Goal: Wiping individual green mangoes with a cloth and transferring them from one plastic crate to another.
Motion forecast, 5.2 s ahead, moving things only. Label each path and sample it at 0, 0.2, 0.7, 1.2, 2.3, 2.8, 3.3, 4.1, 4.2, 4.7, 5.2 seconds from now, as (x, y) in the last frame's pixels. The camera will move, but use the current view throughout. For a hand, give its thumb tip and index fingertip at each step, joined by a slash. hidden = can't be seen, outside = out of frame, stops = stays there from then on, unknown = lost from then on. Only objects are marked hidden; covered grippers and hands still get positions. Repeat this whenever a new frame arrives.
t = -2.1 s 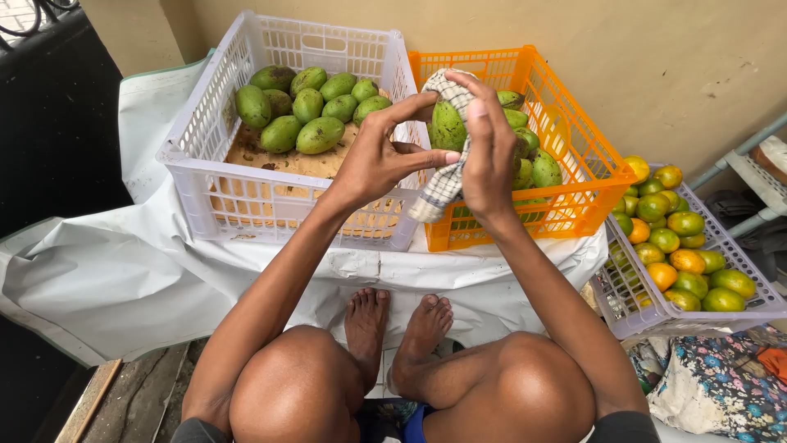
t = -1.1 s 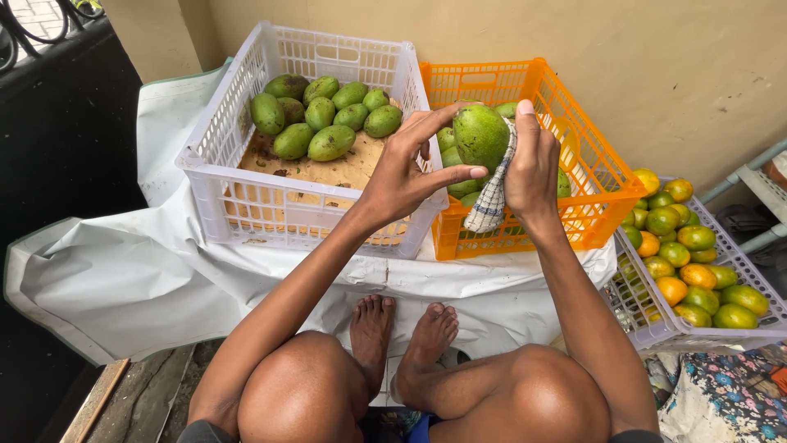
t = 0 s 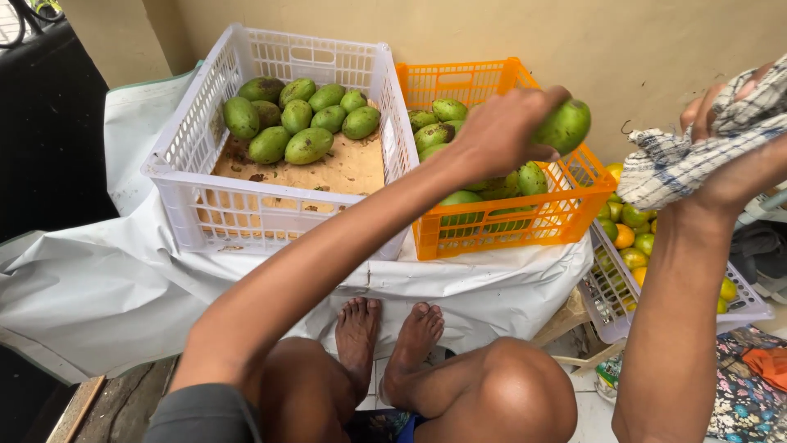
checkered cloth: (689, 150) (677, 150) (649, 147) (615, 153) (494, 165) (506, 147) (522, 114) (465, 137) (466, 143) (485, 138) (454, 132)
green mango: (562, 127) (570, 150) (572, 178) hidden (570, 200) stops
green mango: (309, 145) (309, 145) (309, 145) (309, 145) (323, 153) (342, 119) (421, 37) (439, 99) (443, 104) (475, 136) (435, 113)
left hand: (554, 160)/(562, 103) (537, 139)/(561, 131) (544, 177)/(576, 160) (546, 201)/(558, 183) (333, 165)/(326, 126) (339, 142)/(327, 135) (419, 62)/(407, 48) (446, 124)/(423, 90) (447, 129)/(428, 93) (480, 175)/(475, 125) (445, 143)/(429, 81)
right hand: outside/(742, 105) (780, 109)/(708, 133) (754, 102)/(715, 118) (703, 99)/(658, 142) (484, 122)/(510, 147) (499, 107)/(517, 126) (576, 84)/(577, 76) (494, 105)/(484, 89) (496, 114)/(484, 100) (513, 143)/(516, 83) (461, 154)/(462, 94)

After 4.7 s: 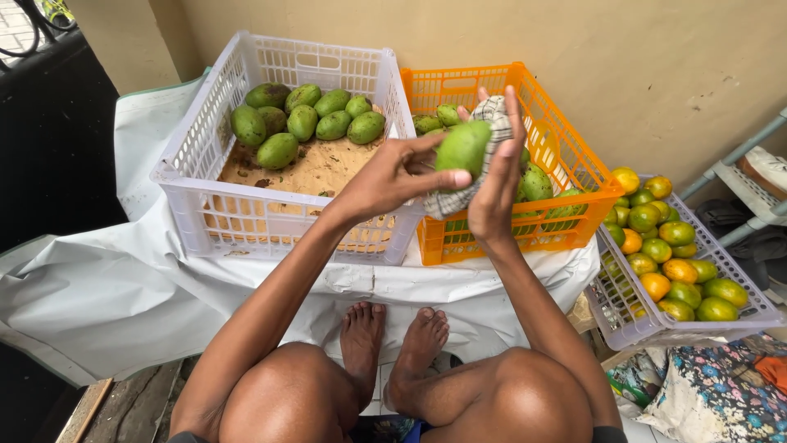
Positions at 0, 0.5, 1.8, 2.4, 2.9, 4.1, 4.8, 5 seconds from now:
checkered cloth: (482, 148) (452, 142) (452, 141) (455, 190) (455, 185) (457, 193) (459, 198) (456, 192)
green mango: (464, 150) (418, 129) (406, 122) (438, 141) (438, 157) (430, 153) (432, 178) (438, 153)
left hand: (476, 183)/(473, 135) (444, 152)/(428, 93) (444, 140)/(424, 92) (446, 153)/(431, 102) (454, 178)/(451, 114) (456, 171)/(449, 108) (456, 175)/(456, 120) (455, 163)/(451, 107)
right hand: (509, 153)/(512, 94) (459, 163)/(460, 105) (461, 152)/(463, 103) (497, 143)/(466, 128) (486, 156)/(469, 125) (499, 139)/(462, 135) (492, 131)/(456, 135) (497, 138)/(466, 139)

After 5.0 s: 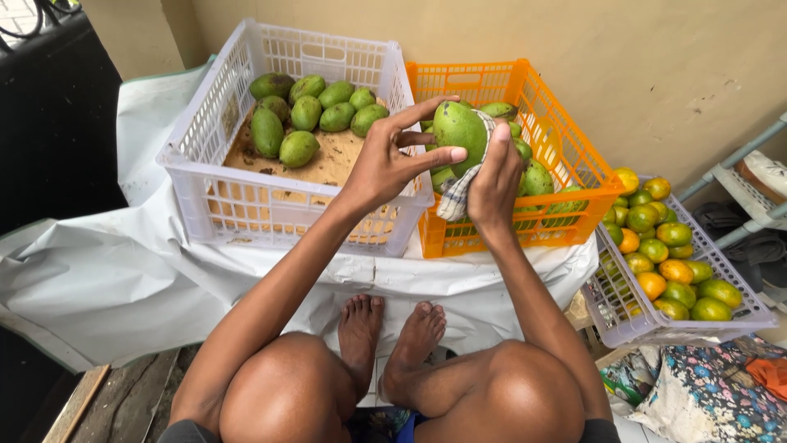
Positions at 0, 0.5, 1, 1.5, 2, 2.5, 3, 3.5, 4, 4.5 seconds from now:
checkered cloth: (462, 185) (466, 134) (462, 155) (471, 176) (440, 153) (454, 142) (466, 146) (471, 153) (460, 163) (482, 156)
green mango: (460, 134) (439, 110) (444, 124) (460, 121) (433, 110) (442, 105) (462, 107) (466, 133) (452, 144) (459, 142)
left hand: (463, 155)/(461, 99) (449, 136)/(435, 86) (455, 143)/(442, 103) (456, 138)/(448, 97) (440, 135)/(433, 103) (448, 122)/(444, 103) (453, 136)/(447, 101) (460, 154)/(467, 108) (465, 164)/(472, 113) (457, 163)/(467, 115)
right hand: (505, 131)/(473, 132) (467, 144)/(475, 99) (434, 157)/(477, 108) (514, 121)/(482, 125) (462, 137)/(466, 95) (439, 146)/(483, 95) (467, 141)/(498, 96) (516, 126)/(480, 120) (486, 134)/(486, 118) (515, 149)/(504, 143)

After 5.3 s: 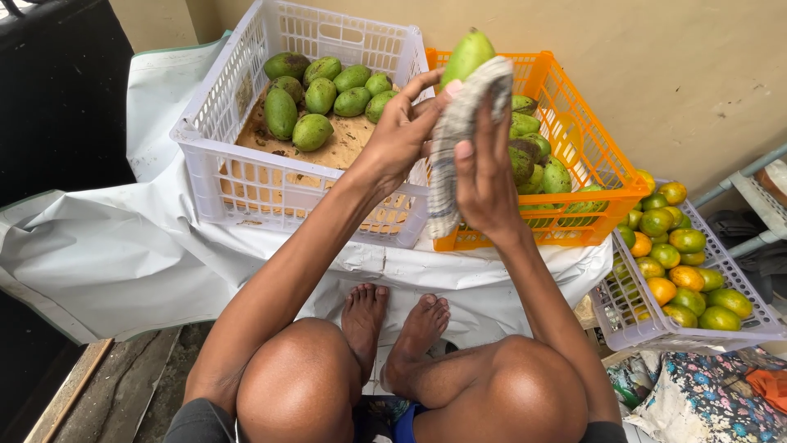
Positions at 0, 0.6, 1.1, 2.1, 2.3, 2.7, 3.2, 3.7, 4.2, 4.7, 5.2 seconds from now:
checkered cloth: (457, 135) (489, 143) (479, 150) (480, 152) (497, 153) (486, 136) (476, 158) (480, 143) (482, 151) (487, 154) (475, 141)
green mango: (467, 62) (480, 120) (471, 121) (466, 132) (480, 125) (473, 103) (480, 101) (474, 94) (468, 96) (477, 138) (477, 136)
left hand: (450, 98)/(452, 74) (480, 150)/(483, 107) (477, 152)/(478, 86) (460, 159)/(491, 104) (491, 155)/(491, 107) (472, 131)/(475, 93) (478, 137)/(463, 81) (485, 135)/(477, 81) (481, 133)/(465, 79) (477, 170)/(482, 113) (444, 151)/(479, 113)
right hand: (466, 145)/(481, 86) (534, 117)/(500, 111) (512, 133)/(501, 100) (514, 117)/(513, 99) (553, 115)/(509, 106) (500, 124)/(522, 83) (521, 119)/(489, 129) (498, 135)/(522, 82) (500, 131)/(513, 93) (535, 120)/(505, 108) (473, 132)/(495, 91)

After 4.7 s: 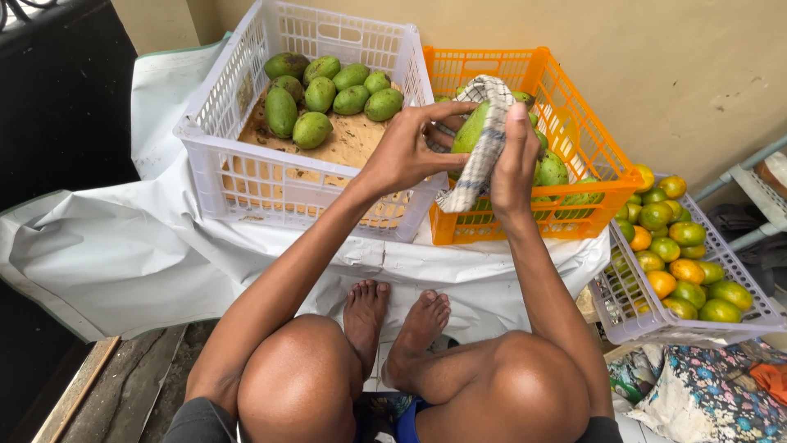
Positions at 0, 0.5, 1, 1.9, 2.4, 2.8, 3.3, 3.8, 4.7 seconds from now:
checkered cloth: (482, 148) (468, 134) (485, 141) (473, 150) (465, 148) (479, 149) (486, 147) (469, 164) (461, 146)
green mango: (471, 132) (471, 129) (471, 127) (470, 101) (464, 115) (466, 100) (475, 120) (468, 129) (454, 116)
left hand: (471, 163)/(475, 106) (439, 146)/(473, 107) (466, 151)/(476, 102) (468, 140)/(459, 78) (470, 147)/(477, 103) (470, 135)/(457, 79) (482, 154)/(483, 84) (469, 161)/(483, 107) (462, 149)/(469, 93)
right hand: (527, 113)/(499, 103) (465, 125)/(487, 84) (525, 106)/(496, 94) (515, 117)/(480, 113) (491, 120)/(487, 92) (501, 128)/(507, 109) (519, 119)/(525, 108) (495, 132)/(519, 95) (478, 121)/(481, 96)

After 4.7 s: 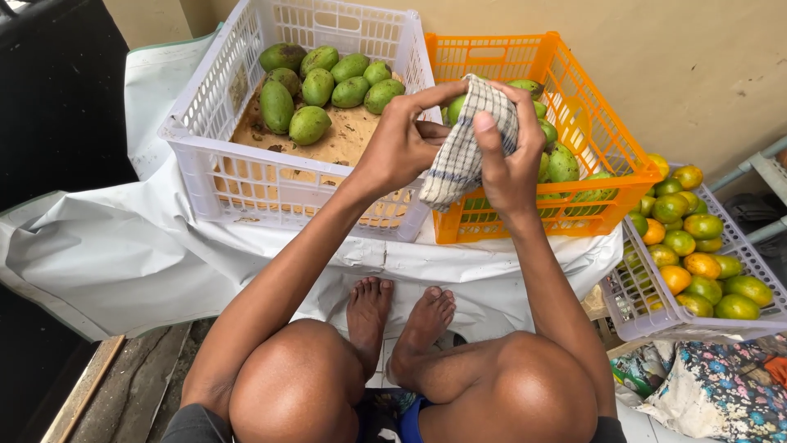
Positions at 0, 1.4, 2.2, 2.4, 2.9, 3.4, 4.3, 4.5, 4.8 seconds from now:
checkered cloth: (465, 143) (461, 140) (472, 136) (467, 156) (463, 145) (482, 141) (478, 145) (469, 143) (475, 152)
green mango: (456, 111) hidden (454, 107) (460, 125) (458, 98) (473, 115) (468, 89) (461, 112) (470, 123)
left hand: (465, 145)/(473, 84) (471, 161)/(479, 108) (463, 141)/(469, 79) (469, 159)/(479, 103) (456, 134)/(463, 69) (468, 143)/(491, 86) (475, 126)/(461, 50) (470, 144)/(476, 82) (477, 156)/(490, 98)
right hand: (482, 117)/(486, 88) (460, 137)/(470, 83) (464, 135)/(498, 69) (486, 126)/(475, 101) (476, 128)/(498, 73) (524, 114)/(500, 103) (510, 114)/(500, 80) (473, 124)/(489, 77) (512, 121)/(490, 113)

